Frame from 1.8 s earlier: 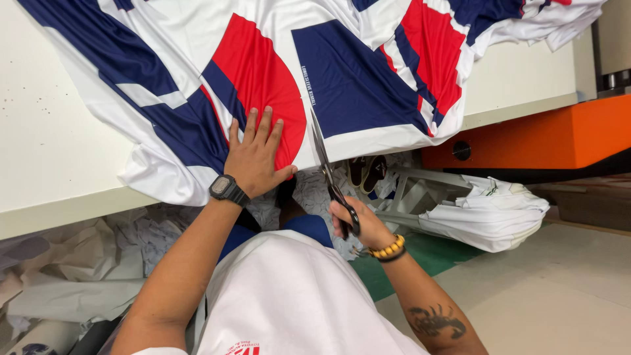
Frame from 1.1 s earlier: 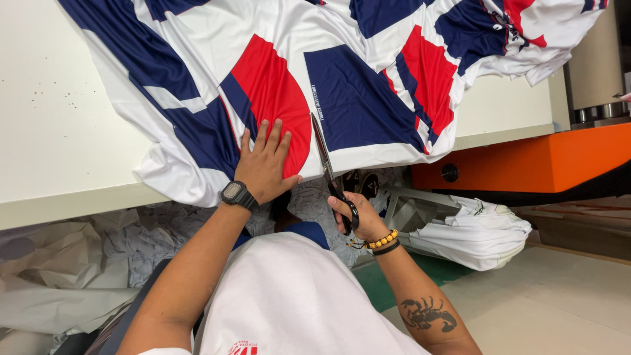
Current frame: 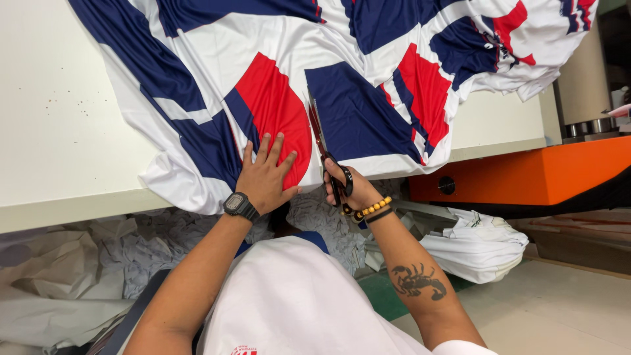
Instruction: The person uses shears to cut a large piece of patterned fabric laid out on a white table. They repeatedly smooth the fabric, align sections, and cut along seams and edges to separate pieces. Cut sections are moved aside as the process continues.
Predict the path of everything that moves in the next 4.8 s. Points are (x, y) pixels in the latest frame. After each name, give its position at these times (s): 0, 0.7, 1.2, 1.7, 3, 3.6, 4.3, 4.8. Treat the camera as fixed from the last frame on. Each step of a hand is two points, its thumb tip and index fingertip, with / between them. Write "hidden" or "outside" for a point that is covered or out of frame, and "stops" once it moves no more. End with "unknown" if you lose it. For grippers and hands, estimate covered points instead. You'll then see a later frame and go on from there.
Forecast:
black-handled fabric shears: (325, 158) (320, 141) (369, 138) (453, 110) (366, 221) (366, 214) (396, 229) (425, 148)
large navy, red and white printed fabric: (301, 84) (303, 57) (322, 42) (315, 72) (294, 75) (273, 108) (279, 97) (284, 81)
left hand: (300, 191)/(293, 151) (298, 191)/(292, 154) (277, 163)/(270, 143) (287, 188)/(265, 157) (229, 183)/(198, 151) outside outside outside
right hand: (329, 161)/(328, 180) (324, 141)/(325, 161) (368, 168)/(381, 159) (439, 145)/(459, 138) (371, 240)/(363, 249) (371, 241)/(365, 245) (385, 258)/(391, 245) (397, 174)/(409, 170)

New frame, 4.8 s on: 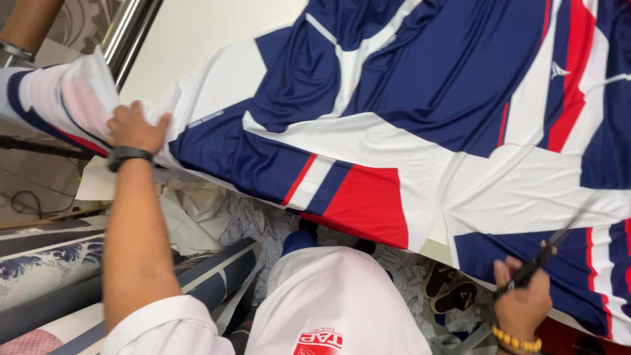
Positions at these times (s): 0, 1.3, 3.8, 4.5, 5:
black-handled fabric shears: (544, 251) (452, 206) (573, 253) (489, 288) (499, 273)
large navy, red and white printed fabric: (414, 138) (401, 132) (371, 130) (404, 122) (413, 126)
left hand: (168, 118)/(136, 103) (221, 128)/(192, 91) (214, 116)/(208, 113) (396, 230)/(405, 210) (405, 251)/(415, 235)
right hand: (498, 264)/(515, 267) (441, 227)/(468, 218) (522, 266)/(545, 259) (454, 270)/(464, 278) (467, 272)/(480, 283)

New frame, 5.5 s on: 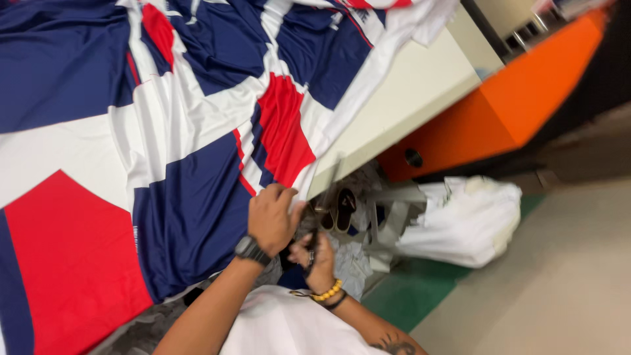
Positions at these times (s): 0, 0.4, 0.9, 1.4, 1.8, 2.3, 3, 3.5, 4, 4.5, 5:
black-handled fabric shears: (321, 215) (370, 126) (428, 168) (415, 221) (403, 223) (394, 230) (393, 219) (387, 208) (391, 215) (368, 188) (370, 191)
large navy, red and white printed fabric: (168, 143) (190, 148) (196, 142) (206, 126) (221, 140) (257, 159) (266, 160) (265, 161) (273, 162) (271, 158) (267, 156)
left hand: (299, 208)/(292, 197) (300, 206)/(300, 205) (277, 273)/(275, 260) (333, 225)/(326, 216) (316, 193)/(312, 187) (339, 205)/(336, 200) (357, 211)/(356, 208) (362, 213)/(361, 208) (364, 215)/(359, 204) (367, 215)/(361, 205) (358, 214)/(354, 210)
right hand: (300, 237)/(310, 232) (345, 146)/(348, 147) (401, 187)/(406, 189) (406, 249)/(403, 251) (419, 253)/(407, 251) (422, 261)/(409, 256) (424, 246)/(411, 244) (413, 231)/(404, 231) (420, 238)/(411, 240) (390, 207)/(385, 213) (388, 215)/(387, 214)

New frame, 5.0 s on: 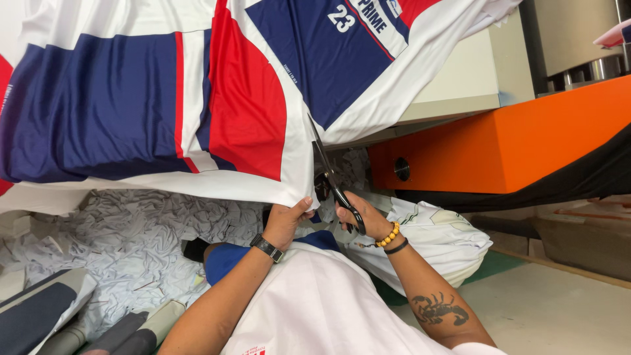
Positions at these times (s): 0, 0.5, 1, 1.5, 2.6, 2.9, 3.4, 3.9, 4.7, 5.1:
black-handled fabric shears: (331, 178) (329, 181) (331, 187) (334, 179) (331, 141) (329, 137) (327, 115) (323, 103) (325, 84) (340, 87)
large navy, red and white printed fabric: (227, 89) (226, 93) (229, 92) (232, 91) (234, 88) (236, 87) (238, 76) (235, 69) (222, 59) (214, 58)
left hand: (308, 198)/(308, 194) (314, 204)/(313, 199) (317, 209)/(316, 202) (318, 211)/(317, 206) (322, 218)/(317, 208) (322, 219)/(317, 206) (321, 219)/(316, 208) (322, 223)/(316, 208) (323, 236)/(315, 222) (321, 247)/(313, 238)
right hand: (338, 210)/(340, 212) (339, 215)/(340, 219) (342, 218)/(341, 222) (339, 206)/(342, 217) (340, 153)/(345, 171) (336, 153)/(345, 169) (336, 122)/(345, 142) (334, 107)/(343, 129) (334, 95)/(348, 111) (355, 89)/(361, 114)

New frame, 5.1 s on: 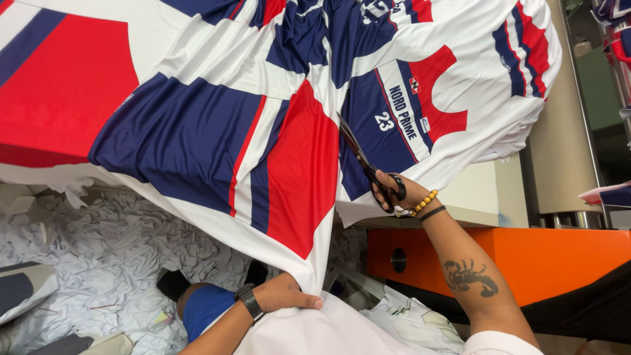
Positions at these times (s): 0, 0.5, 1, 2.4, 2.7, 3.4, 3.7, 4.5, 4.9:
black-handled fabric shears: (365, 164) (363, 141) (362, 148) (364, 139) (371, 135) (329, 185) (317, 162) (313, 139) (312, 116)
large navy, red and white printed fabric: (286, 118) (286, 114) (280, 107) (272, 89) (271, 105) (290, 101) (280, 106) (256, 93) (255, 88)
left hand: (319, 305)/(307, 294) (316, 319)/(310, 303) (307, 302)/(298, 285) outside (243, 185)/(254, 147) (250, 146)/(214, 103) (253, 163)/(212, 127) (268, 181)/(238, 146) (276, 182)/(243, 145)
right hand: (379, 170)/(376, 190) (375, 144)/(377, 166) (375, 157)/(379, 179) (350, 158)/(375, 146) (359, 160)/(383, 145) (337, 198)/(337, 215) (319, 170)/(325, 189) (319, 143)/(326, 161) (317, 126)/(331, 138)

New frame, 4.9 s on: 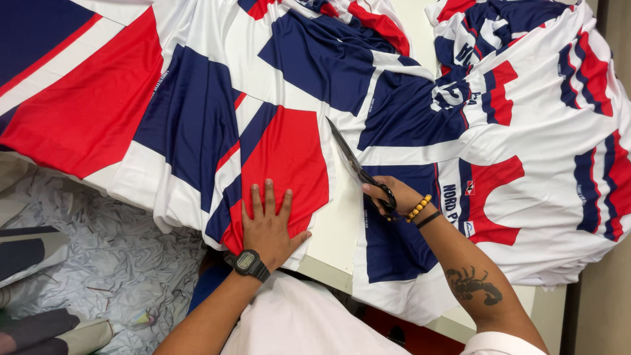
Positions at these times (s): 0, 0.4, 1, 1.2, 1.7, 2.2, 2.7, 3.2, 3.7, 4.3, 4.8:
black-handled fabric shears: (361, 174) (384, 164) (391, 136) (380, 127) (383, 118) (372, 112) (356, 104) (352, 106) (351, 112) (342, 103) (330, 102)
large navy, red and white printed fabric: (315, 138) (323, 139) (327, 129) (321, 129) (320, 125) (319, 121) (317, 118) (322, 119) (328, 123) (327, 117) (313, 117)
left hand: (309, 234)/(288, 189) (340, 228)/(328, 183) (362, 231)/(349, 187) (361, 232)/(349, 189) (378, 199)/(362, 156) (380, 203)/(372, 165) (383, 209)/(376, 168) (400, 228)/(391, 180) (410, 255)/(412, 211) (355, 190)/(345, 151) (359, 201)/(349, 165)
right hand: (364, 187)/(373, 199) (394, 171)/(397, 185) (411, 143)/(413, 156) (399, 130)/(404, 141) (407, 123)/(408, 134) (387, 123)/(393, 127) (371, 115)/(381, 120) (364, 117)/(375, 124) (363, 120)/(374, 129) (353, 108)/(363, 121) (342, 105)/(351, 120)

